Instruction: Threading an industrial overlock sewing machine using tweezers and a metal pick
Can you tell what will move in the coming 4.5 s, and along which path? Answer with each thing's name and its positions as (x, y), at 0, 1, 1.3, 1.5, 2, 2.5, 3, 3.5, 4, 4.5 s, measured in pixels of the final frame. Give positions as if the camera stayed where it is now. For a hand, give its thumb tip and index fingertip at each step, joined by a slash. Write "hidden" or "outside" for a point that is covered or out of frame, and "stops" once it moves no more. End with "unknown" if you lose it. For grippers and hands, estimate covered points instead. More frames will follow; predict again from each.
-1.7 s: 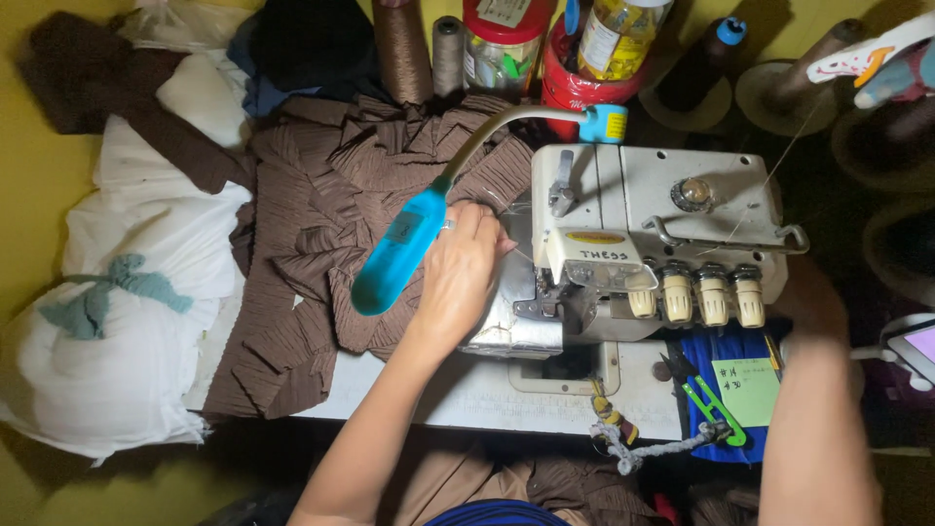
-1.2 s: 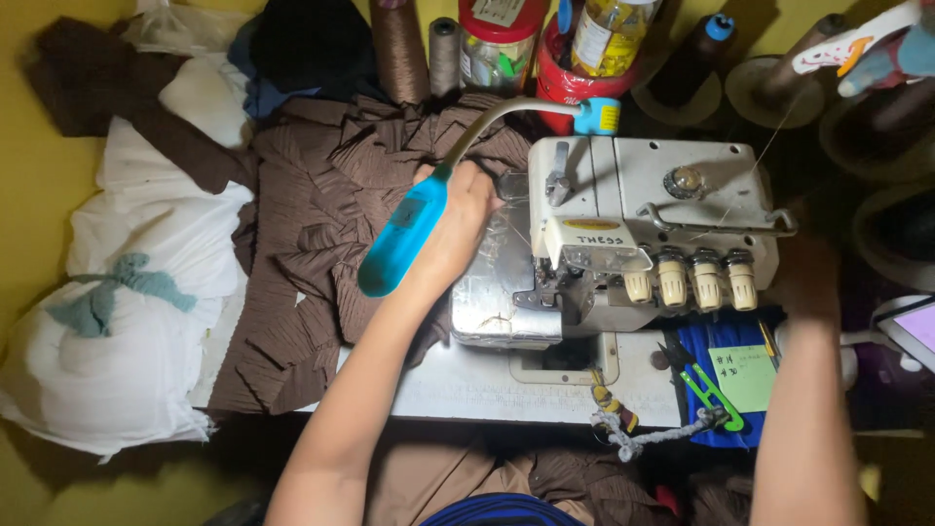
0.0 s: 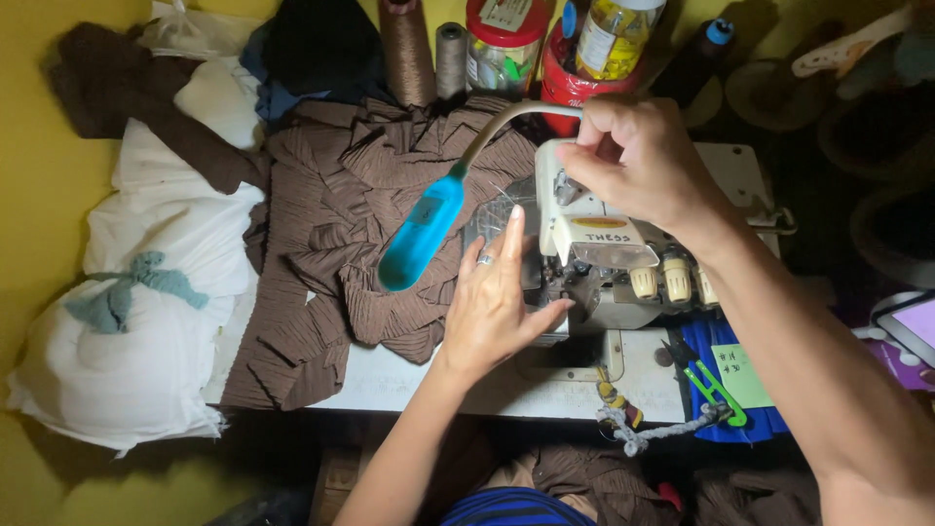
blue gooseneck lamp: (421, 232) (421, 232) (421, 232) (421, 232) (421, 232) (421, 232) (563, 299) (567, 319) (561, 311) (561, 311)
hinged machine front cover: (621, 311) (621, 311) (621, 296) (639, 321) (646, 328) stops
metal presser foot arm: hidden (509, 172) (500, 179) (493, 179) (492, 183) (476, 193) stops
left hand: (569, 305)/(512, 214) (519, 256)/(514, 218) (523, 246)/(507, 248) (519, 245)/(502, 247) (481, 226)/(487, 228) (201, 344)/(232, 217) (548, 434)/(567, 357) (576, 417)/(591, 377) (513, 460)/(492, 367) (476, 409)/(429, 353)
right hand: (559, 148)/(597, 168) (708, 327)/(673, 363) (597, 297)/(614, 345) (609, 336)/(615, 377) (632, 388)/(641, 411) (582, 373)/(586, 379) (591, 380)/(597, 391) (621, 329)/(621, 330) (583, 308)/(596, 313) (593, 305)/(594, 320)

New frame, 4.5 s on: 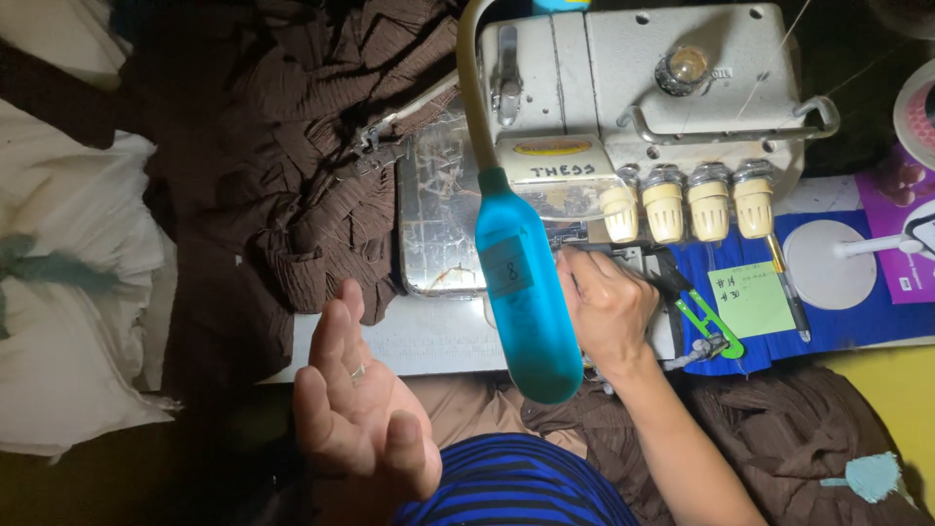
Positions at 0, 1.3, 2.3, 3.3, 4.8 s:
thin sewing thread: hidden hidden outside outside (607, 402)
left hand: (398, 423)/(305, 381) (549, 301)/(558, 272) (548, 322)/(561, 310) (550, 313)/(558, 305) (570, 458)/(606, 427)
right hand: (562, 249)/(565, 267) (612, 313)/(607, 306) outside outside (571, 411)/(552, 410)

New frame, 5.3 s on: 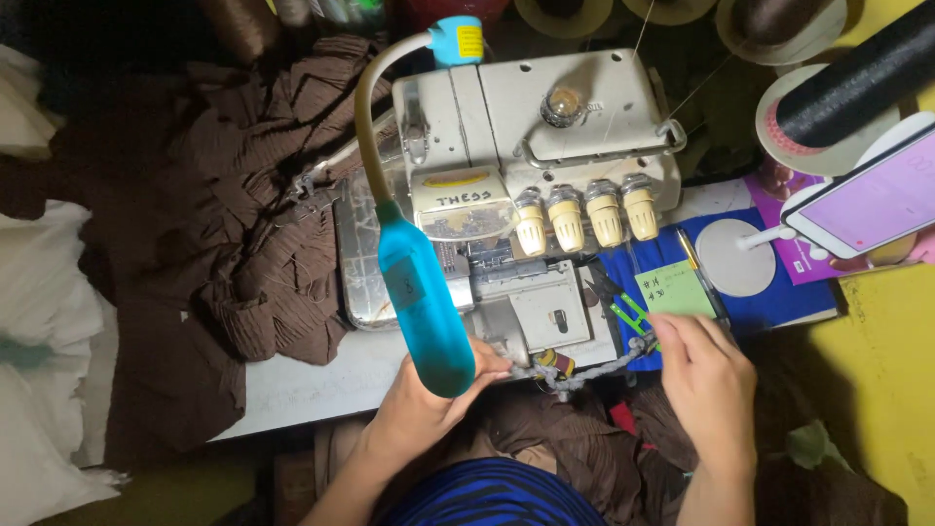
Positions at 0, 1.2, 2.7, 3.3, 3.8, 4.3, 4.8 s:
green thread snips: (625, 305) (565, 362) (631, 288) stops
thin sewing thread: (517, 368) (525, 345) (547, 337) (544, 327) (539, 329) (539, 327) (548, 321)
left hand: (501, 378)/(502, 366) (511, 347)/(513, 339) (517, 364)/(523, 364) (516, 336)/(538, 337) (537, 326)/(530, 316) (535, 334)/(537, 316) (543, 320)/(530, 329)
right hand: (658, 330)/(646, 323) (546, 362)/(560, 356) (573, 329)/(568, 324) (573, 304)/(548, 322) (542, 337)/(538, 365) (547, 330)/(541, 329) (556, 337)/(553, 312)

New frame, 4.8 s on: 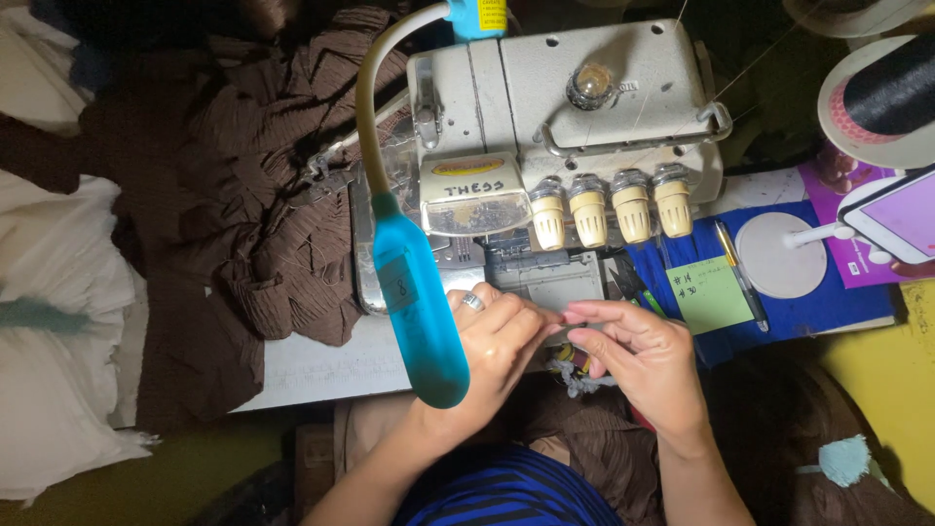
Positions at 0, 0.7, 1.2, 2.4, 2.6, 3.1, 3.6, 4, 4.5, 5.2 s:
long metal tweezers: hidden hidden hidden hidden hidden hidden (704, 273) (694, 327) (646, 332) (664, 342)
thin sewing thread: (564, 320) (561, 325) (564, 326) (564, 324) (562, 326) (558, 333) (546, 305) (546, 282) (543, 280) (599, 266)
left hand: (556, 320)/(543, 329) (553, 325)/(555, 320) (550, 328)/(549, 332) (548, 329)/(553, 333) (548, 330)/(552, 333) (548, 335)/(552, 334) (537, 310)/(545, 312) (550, 294)/(554, 300) (550, 292)/(550, 301) (503, 351)/(502, 307)
right hand: (572, 336)/(571, 310) (569, 319)/(561, 340) (578, 335)/(574, 315) (826, 214)/(829, 230) (723, 239)/(734, 233) (702, 221)/(707, 214) (693, 265)/(694, 266) (665, 317)/(687, 312) (614, 322)/(643, 322) (624, 317)/(644, 324)

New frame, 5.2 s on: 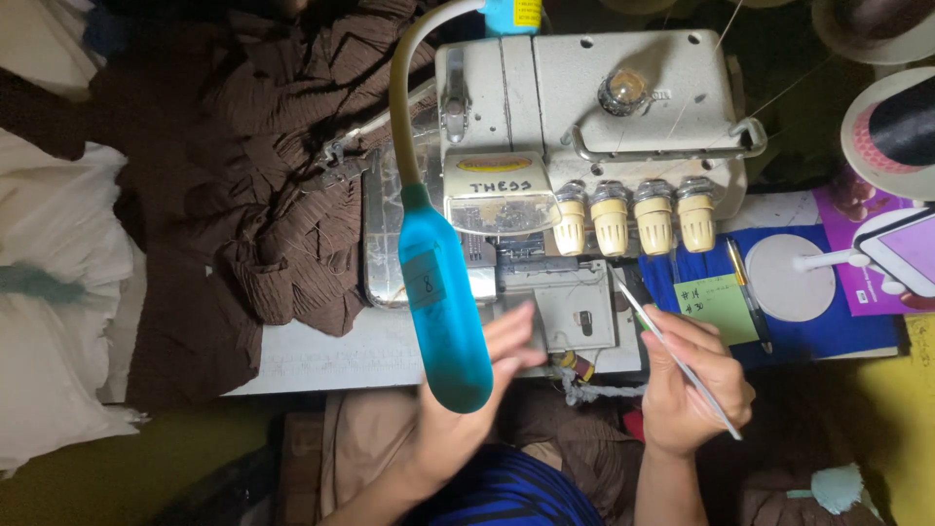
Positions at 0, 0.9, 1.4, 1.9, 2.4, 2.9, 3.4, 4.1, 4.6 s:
long metal tweezers: (678, 359) (570, 325) (568, 318) (567, 315) (564, 314) (569, 312) (576, 315) (574, 311) (574, 307)
thin sewing thread: (617, 278) (522, 264) (521, 260) stops
left hand: (514, 356)/(516, 312) (415, 324)/(424, 308) (413, 323)/(426, 315) (421, 324)/(430, 313) stops
right hand: (638, 331)/(658, 340) (549, 313)/(548, 311) (544, 307)/(545, 305) (549, 306)/(545, 303) (551, 304)/(542, 303) (547, 300)/(546, 300) (551, 306)/(553, 305) (549, 301)/(551, 299) (545, 298)/(552, 298)

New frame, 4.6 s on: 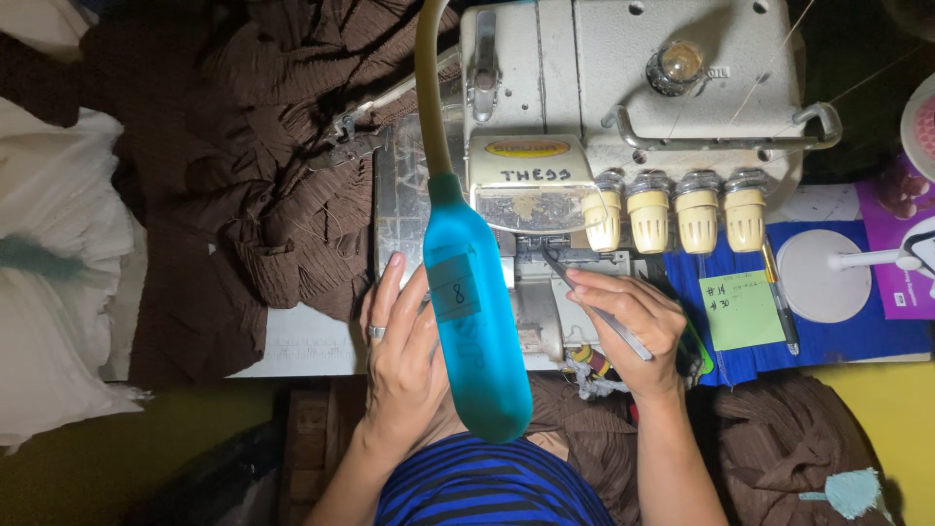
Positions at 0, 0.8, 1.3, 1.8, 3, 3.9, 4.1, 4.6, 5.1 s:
long metal tweezers: (598, 305) (597, 307) (594, 314) (596, 307) (639, 346) (642, 344) (633, 334) (607, 311) (602, 308)
thin sewing thread: (544, 248) (544, 251) (543, 253) (542, 251) (543, 304) (555, 298) (554, 280) (551, 253) (546, 251)
left hand: (439, 319)/(443, 305) (439, 319)/(443, 304) (431, 321)/(438, 309) (432, 320)/(437, 305) (528, 304)/(533, 307) (543, 323)/(531, 305) (464, 296)/(452, 261) (467, 298)/(442, 256) (467, 301)/(440, 253)
right hand: (566, 294)/(575, 295) (565, 295)/(575, 293) (572, 301)/(571, 300) (564, 296)/(578, 298) (611, 347)/(632, 346) (609, 337)/(629, 340) (600, 330)/(617, 331) (576, 293)/(584, 299) (567, 290)/(577, 294)

